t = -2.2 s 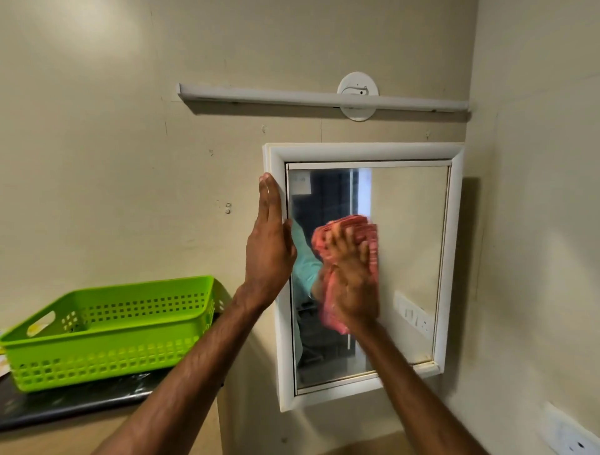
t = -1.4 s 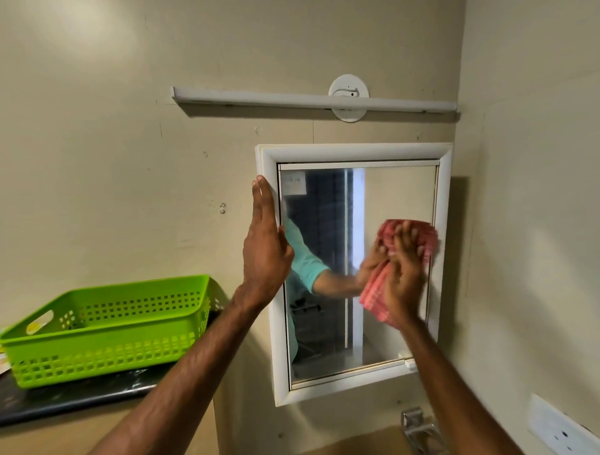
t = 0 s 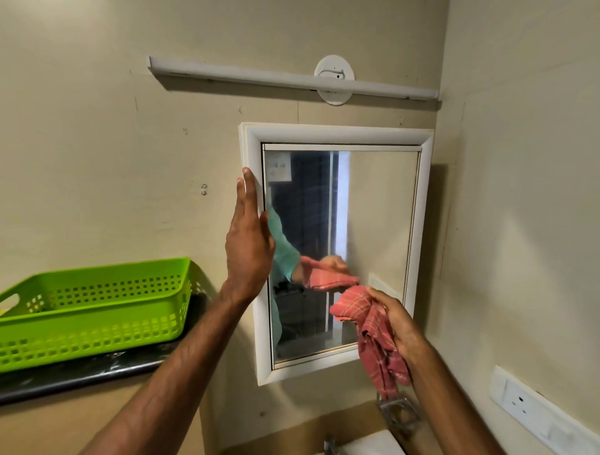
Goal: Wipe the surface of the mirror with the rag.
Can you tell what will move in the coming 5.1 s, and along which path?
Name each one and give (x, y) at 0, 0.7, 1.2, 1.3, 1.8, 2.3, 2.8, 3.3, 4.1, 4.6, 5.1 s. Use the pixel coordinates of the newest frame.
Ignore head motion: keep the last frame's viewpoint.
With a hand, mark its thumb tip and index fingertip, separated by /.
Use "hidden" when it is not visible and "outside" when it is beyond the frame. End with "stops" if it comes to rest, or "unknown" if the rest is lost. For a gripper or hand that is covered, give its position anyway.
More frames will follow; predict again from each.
red checked rag: (371, 333) (357, 366) (370, 285) (322, 267) (326, 265) (333, 227) (285, 257) (299, 257) (325, 260) (334, 273) (372, 288)
left hand: (266, 210)/(243, 170) (265, 216)/(241, 173) (263, 216)/(242, 172) (264, 220)/(244, 172) (263, 215)/(243, 171) (269, 212)/(244, 170) (266, 218)/(243, 176) (273, 233)/(248, 193) (262, 257)/(248, 204) (266, 276)/(252, 222) (264, 284)/(254, 226)
right hand: (362, 293)/(355, 303) (373, 374)/(369, 353) (376, 267)/(358, 267) (338, 255)/(333, 248) (340, 251)/(335, 239) (325, 270)/(309, 233) (286, 265)/(288, 239) (272, 283)/(301, 243) (304, 277)/(327, 248) (324, 296)/(335, 263) (355, 302)/(375, 278)

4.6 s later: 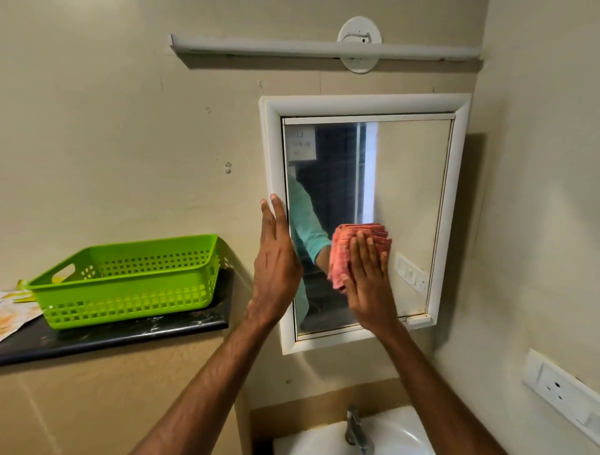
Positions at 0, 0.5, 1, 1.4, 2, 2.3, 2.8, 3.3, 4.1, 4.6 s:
red checked rag: (357, 250) (397, 265) (319, 290) (414, 268) (382, 296) (319, 306) (369, 316) (314, 337) (406, 301) (412, 300)
left hand: (289, 251)/(273, 197) (286, 259)/(275, 202) (284, 259)/(276, 207) (283, 276)/(278, 225) (286, 276)/(279, 225) (287, 289)/(282, 238) (291, 302)/(289, 247) (293, 298)/(287, 247) (302, 311)/(293, 258) (319, 314)/(307, 266)
right hand: (347, 272)/(358, 239) (379, 278)/(401, 255) (314, 320)/(307, 280) (401, 283)/(422, 257) (365, 315)/(379, 287) (304, 340)/(300, 301) (371, 342)/(365, 307) (298, 368)/(288, 335) (390, 305)/(423, 298) (399, 302)/(432, 305)

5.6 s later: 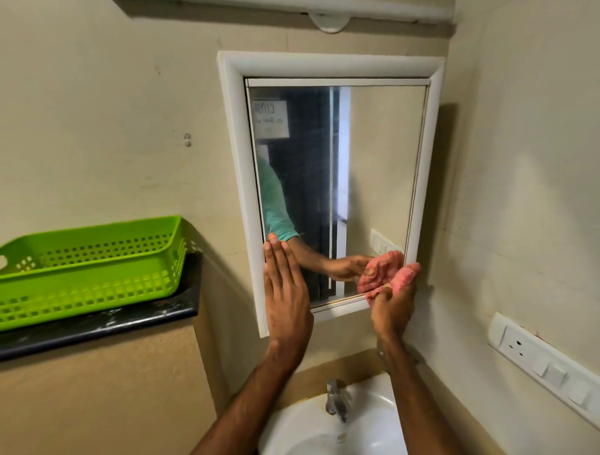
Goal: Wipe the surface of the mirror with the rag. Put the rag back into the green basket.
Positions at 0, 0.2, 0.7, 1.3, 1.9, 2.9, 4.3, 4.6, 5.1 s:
red checked rag: (396, 282) (394, 287) (406, 289) (320, 319) (221, 327) (92, 240) (105, 262) (112, 277) (108, 288)
left hand: (287, 292)/(280, 246) (288, 293)/(281, 246) (291, 298)/(280, 246) (312, 288)/(285, 251) (199, 315)/(196, 293) (58, 218)/(82, 235) (85, 204)/(47, 234) (91, 230)/(46, 229) (85, 228)/(68, 231)
right hand: (388, 288)/(417, 271) (384, 292)/(414, 278) (394, 292)/(416, 279) (318, 323)/(321, 311) (234, 315)/(216, 291) (134, 197)/(125, 192) (134, 198)/(149, 216) (110, 219)/(152, 225) (107, 238)/(153, 251)

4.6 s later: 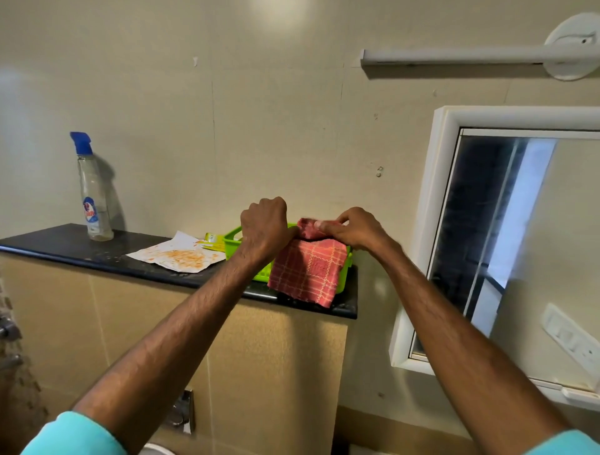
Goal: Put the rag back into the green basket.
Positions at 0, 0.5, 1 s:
left hand: (303, 228)/(278, 220) (299, 225)/(288, 225) (320, 217)/(320, 217)
right hand: (315, 223)/(335, 234) (313, 236)/(341, 256) (341, 224)/(339, 241)

